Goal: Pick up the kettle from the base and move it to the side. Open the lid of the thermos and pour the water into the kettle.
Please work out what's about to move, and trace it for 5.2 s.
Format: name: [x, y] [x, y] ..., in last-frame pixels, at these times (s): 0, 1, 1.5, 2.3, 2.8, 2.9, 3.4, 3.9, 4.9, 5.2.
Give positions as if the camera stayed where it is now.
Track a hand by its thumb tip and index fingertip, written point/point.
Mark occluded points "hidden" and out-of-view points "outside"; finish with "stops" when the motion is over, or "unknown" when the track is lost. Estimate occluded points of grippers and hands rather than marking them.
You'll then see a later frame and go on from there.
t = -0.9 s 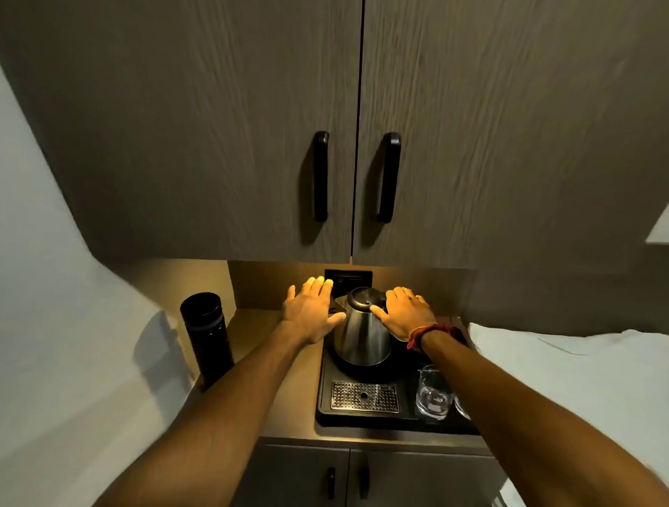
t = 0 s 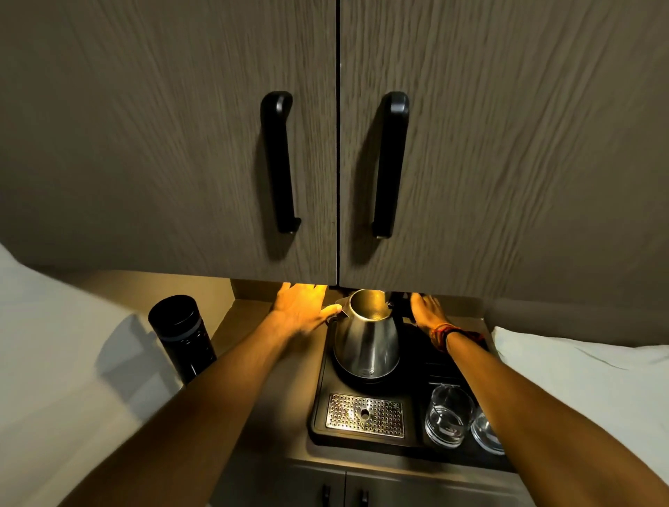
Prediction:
stainless steel electric kettle: [367, 337] [272, 341] [265, 348] stops
black thermos bottle: [190, 352] [190, 352] [190, 352] [190, 352] [183, 370] [185, 369] [185, 358] [176, 349] [174, 340] [174, 338]
round black thermos lid: [176, 317] [184, 290] [187, 306] [269, 424] [263, 415] stops
left hand: [338, 303]/[315, 302] [219, 313]/[205, 275] [202, 316]/[183, 290] [283, 388]/[261, 362] [212, 343]/[179, 324] [215, 346]/[186, 329] [237, 341]/[207, 317] [235, 337]/[213, 310] [230, 337]/[209, 307] [230, 334]/[209, 304]
right hand: [413, 293]/[408, 297] [295, 293]/[304, 301] [281, 295]/[297, 299] [282, 295]/[303, 279] [281, 296]/[302, 279] [281, 296]/[303, 279] [280, 294]/[307, 281] stops

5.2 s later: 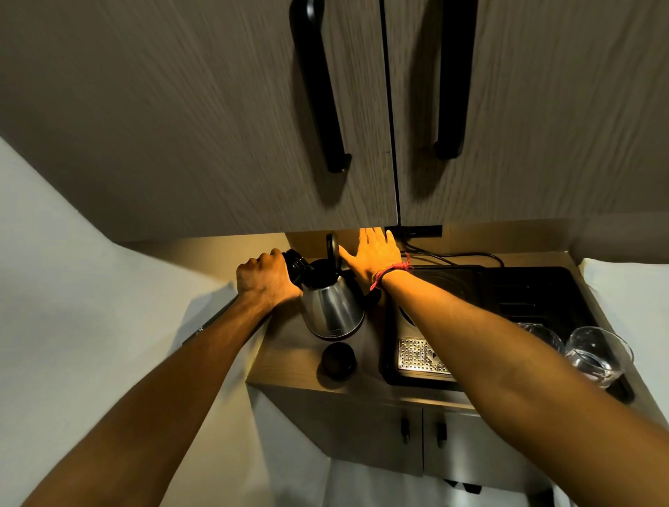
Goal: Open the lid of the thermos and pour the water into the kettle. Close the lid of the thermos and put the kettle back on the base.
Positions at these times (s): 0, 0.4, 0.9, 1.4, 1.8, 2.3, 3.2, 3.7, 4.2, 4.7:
stainless steel electric kettle: [331, 301] [331, 301] [331, 301] [331, 301] [331, 301] [331, 301] [329, 303] [332, 300] [356, 285] [435, 280]
black thermos bottle: [248, 296] [247, 296] [269, 311] [274, 312] [269, 311] stops
round black thermos lid: [338, 360] [338, 360] [338, 360] [338, 360] [338, 360] [342, 341] [249, 270] stops
left hand: [296, 290]/[273, 263] [296, 289]/[273, 264] [311, 282]/[276, 260] [286, 293]/[252, 281] [288, 274]/[254, 257] [353, 354]/[334, 321] [307, 277]/[294, 244] [338, 314]/[309, 262] [366, 285]/[340, 235] [447, 283]/[428, 223]
right hand: [340, 247]/[365, 232] [340, 247]/[366, 231] [340, 247]/[366, 231] [340, 249]/[365, 232] [341, 251]/[362, 231] [342, 251]/[360, 232] [320, 272]/[336, 262] [348, 283]/[344, 264] [393, 261]/[389, 249] [481, 254]/[475, 242]

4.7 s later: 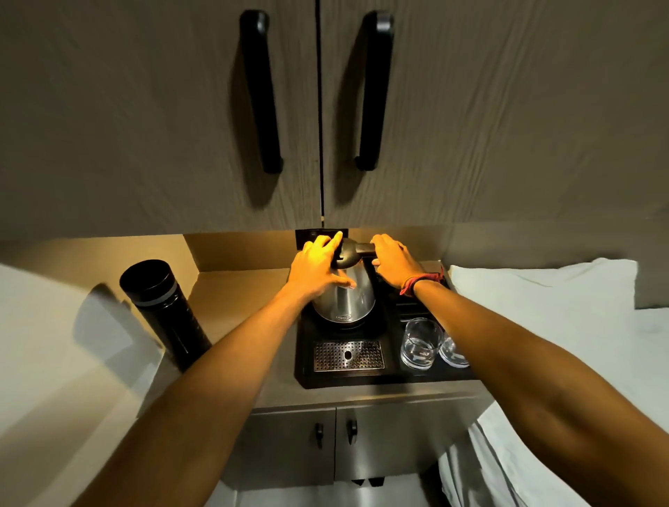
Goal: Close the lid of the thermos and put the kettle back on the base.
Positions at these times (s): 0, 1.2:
right hand: [380, 261]/[375, 251] [379, 275]/[389, 246]

